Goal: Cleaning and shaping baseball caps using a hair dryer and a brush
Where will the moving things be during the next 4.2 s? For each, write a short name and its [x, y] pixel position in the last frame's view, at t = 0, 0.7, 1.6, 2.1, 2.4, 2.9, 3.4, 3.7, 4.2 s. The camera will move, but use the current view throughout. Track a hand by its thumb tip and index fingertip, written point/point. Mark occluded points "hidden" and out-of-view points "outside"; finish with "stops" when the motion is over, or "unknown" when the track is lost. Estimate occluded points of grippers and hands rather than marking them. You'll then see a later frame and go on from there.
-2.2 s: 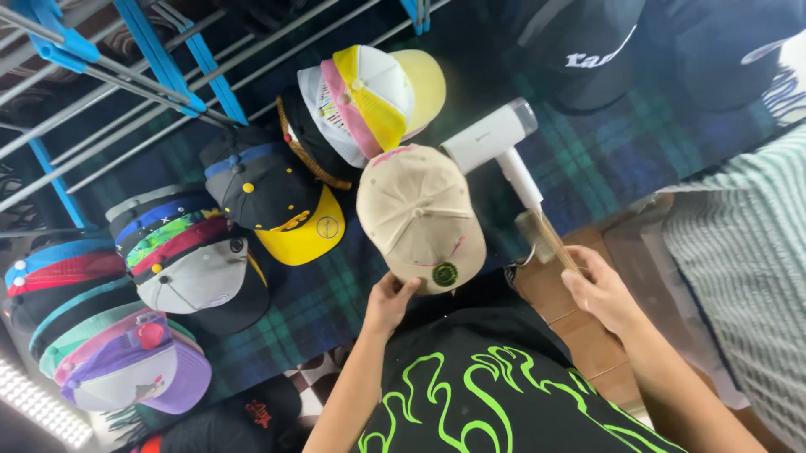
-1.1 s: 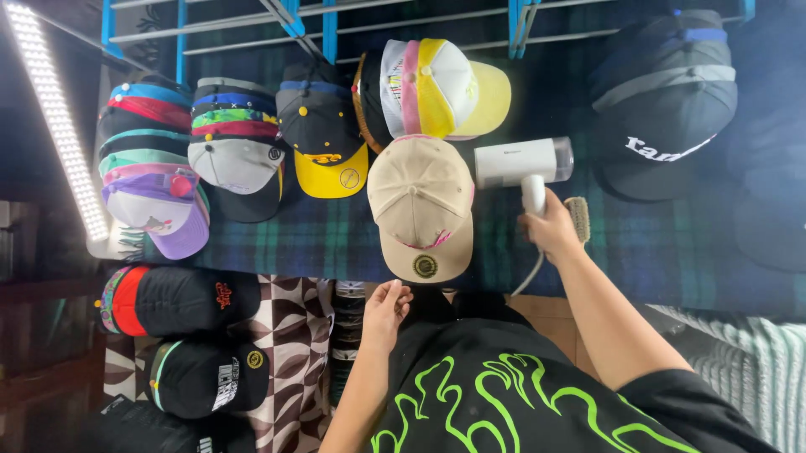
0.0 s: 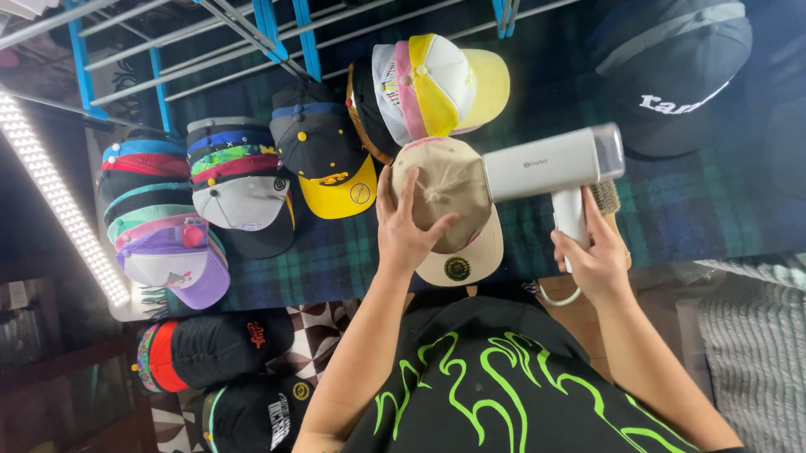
beige cap with pink lettering: [447, 209] [447, 210] [448, 212] [449, 212] [454, 211] [450, 211] [454, 219] [458, 220] [465, 217]
white handheld dryer: [554, 165] [560, 203] [524, 176] [462, 105] [435, 150] [442, 113] [381, 170] [347, 164] [375, 180]
left hand: [457, 216]/[414, 167] [459, 216]/[413, 165] [456, 219]/[413, 169] [443, 256]/[381, 202] [450, 269]/[399, 231] [439, 269]/[394, 228] stops
right hand: [554, 233]/[583, 186] [563, 267]/[584, 224] [557, 244]/[559, 199] [521, 170]/[499, 121] [499, 205]/[471, 165] [502, 164]/[488, 128] [458, 205]/[423, 177] [427, 190]/[391, 164] [460, 199]/[414, 177]

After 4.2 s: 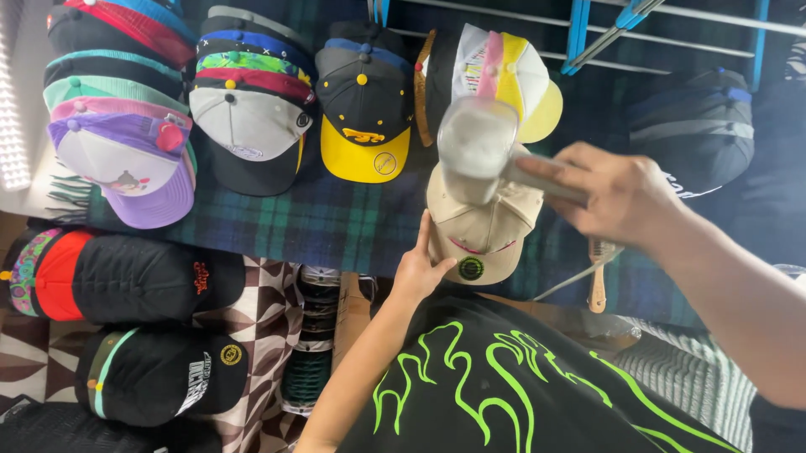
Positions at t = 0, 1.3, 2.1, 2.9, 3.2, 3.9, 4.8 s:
beige cap with pink lettering: [482, 221] [485, 207] [476, 209] [484, 209] [470, 209] [471, 205] [480, 207]
white handheld dryer: [479, 151] [402, 118] [588, 170] [583, 200] [589, 173] [582, 193] [564, 240]
left hand: [452, 262]/[423, 209] [439, 270]/[433, 235] [442, 269]/[433, 243] [486, 248]/[442, 223] [466, 246]/[422, 221] [442, 244]/[430, 229] [442, 256]/[440, 252]
right hand: [547, 200]/[524, 163] [437, 112]/[402, 103] [601, 222]/[617, 189] [574, 269]/[591, 229] [582, 244]/[595, 203] [559, 266]/[583, 229] [515, 294]/[552, 274]

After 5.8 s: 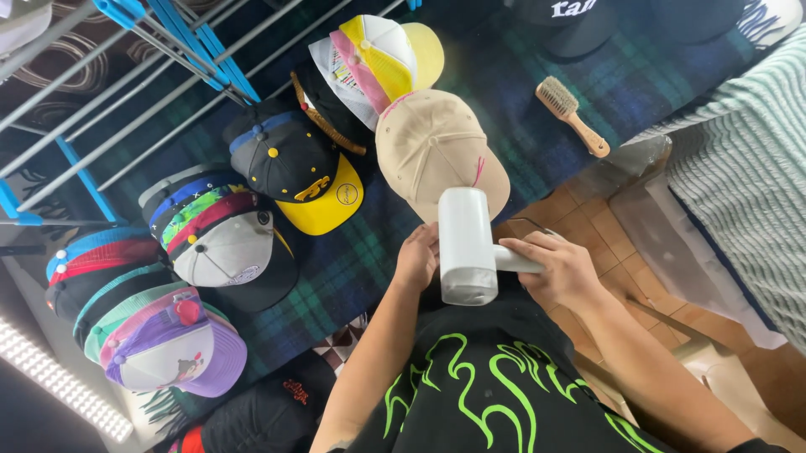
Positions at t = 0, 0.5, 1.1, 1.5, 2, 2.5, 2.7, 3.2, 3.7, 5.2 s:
beige cap with pink lettering: [441, 157] [440, 160] [436, 163] [430, 167] [431, 165] [424, 170] [428, 166] [432, 165] stops
white handheld dryer: [469, 248] [433, 252] [511, 231] [543, 182] [547, 125] [548, 90] [550, 79] [540, 75] [541, 87] [505, 211]
left hand: [434, 225]/[442, 222] [417, 223]/[438, 228] [424, 221]/[433, 225] [418, 218]/[424, 219] [451, 205]/[436, 217] [448, 210]/[434, 224] [451, 208]/[436, 222] [455, 207]/[441, 221] [455, 208]/[441, 222] [418, 238]/[445, 214]
right hand: [519, 265]/[506, 244] [487, 258]/[462, 243] [561, 228]/[536, 214] [579, 182]/[557, 165] [548, 182]/[538, 179] [537, 157]/[531, 156] [540, 144]/[538, 147] [538, 135]/[534, 137] [536, 145]/[536, 148] [537, 233]/[520, 205]

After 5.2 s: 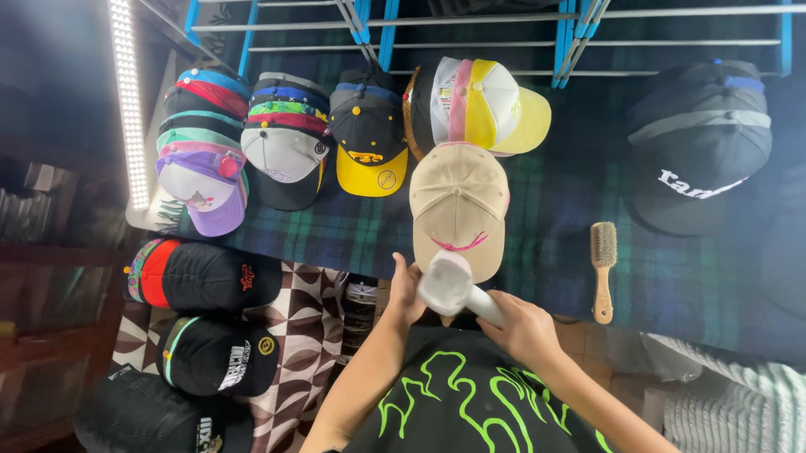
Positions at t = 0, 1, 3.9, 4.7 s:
white handheld dryer: [448, 283] [534, 274] [559, 192] [559, 192]
left hand: [397, 252]/[436, 254] [421, 249]/[433, 260] [414, 231]/[418, 232] [424, 236]/[427, 223]
right hand: [478, 325]/[486, 295] [534, 319]/[543, 308] [526, 410]/[496, 426] [498, 256]/[515, 240]

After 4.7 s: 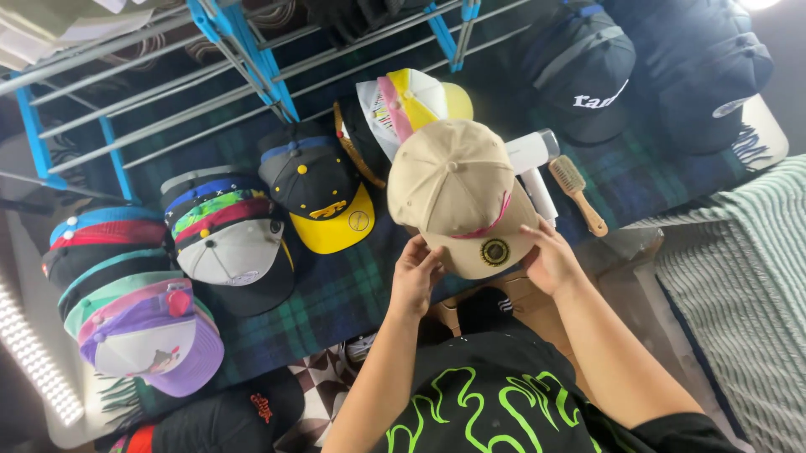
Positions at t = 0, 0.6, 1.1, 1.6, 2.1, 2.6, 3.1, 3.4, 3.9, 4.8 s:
beige cap with pink lettering: [460, 195] [591, 147] [647, 140] [602, 117] [590, 112] [598, 102] [606, 98] [612, 111] [599, 109] [592, 100]
left hand: [442, 250]/[436, 236] [562, 129]/[559, 117] [672, 98]/[669, 105] [612, 76]/[610, 58] [582, 72]/[554, 69] [607, 62]/[553, 97] [575, 58]/[539, 66] [443, 84]/[408, 91] [575, 110]/[545, 102] [483, 139]/[476, 126]
right hand: [518, 228]/[520, 207] [631, 168]/[634, 166] [665, 151]/[662, 152] [626, 140]/[630, 145] [629, 128]/[633, 116] [616, 70]/[621, 69] [630, 77]/[647, 56] [630, 123]/[649, 87] [604, 110]/[647, 73] [589, 195]/[572, 185]

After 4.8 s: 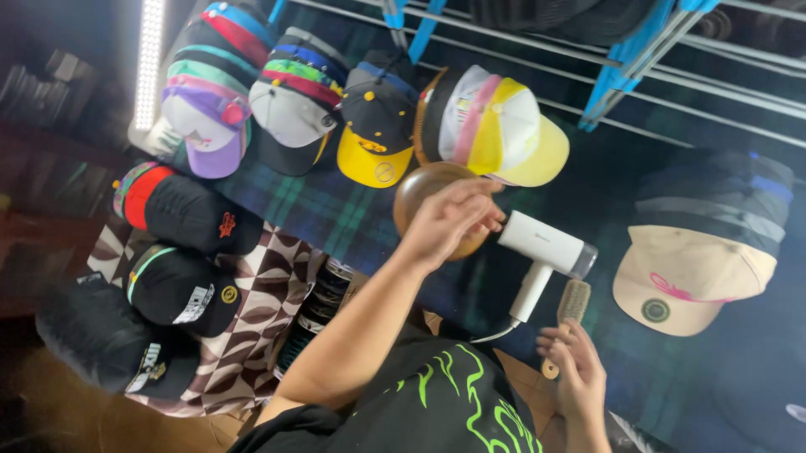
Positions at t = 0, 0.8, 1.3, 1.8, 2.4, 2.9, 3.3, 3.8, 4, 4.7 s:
black cap with yellow brim: [375, 133] [360, 118] [317, 117] [345, 235] [399, 214] [411, 234] [411, 232] [421, 229] [419, 222] [420, 235]
left hand: [486, 202]/[499, 189] [350, 163]/[347, 156] [321, 144]/[330, 139] [345, 207]/[358, 193] [374, 213]/[381, 210] [393, 252]/[390, 249] [391, 189]/[395, 171] [421, 177]/[435, 170] [443, 172]/[453, 162] [394, 192]/[409, 180]
right hand: [561, 344]/[563, 323] [405, 174]/[432, 166] [382, 174]/[392, 169] [452, 278]/[465, 261] [505, 183]/[506, 176] [467, 163]/[482, 175] [498, 173]/[496, 163] [491, 189]/[486, 180] [483, 191]/[489, 176] [503, 215]/[495, 198]

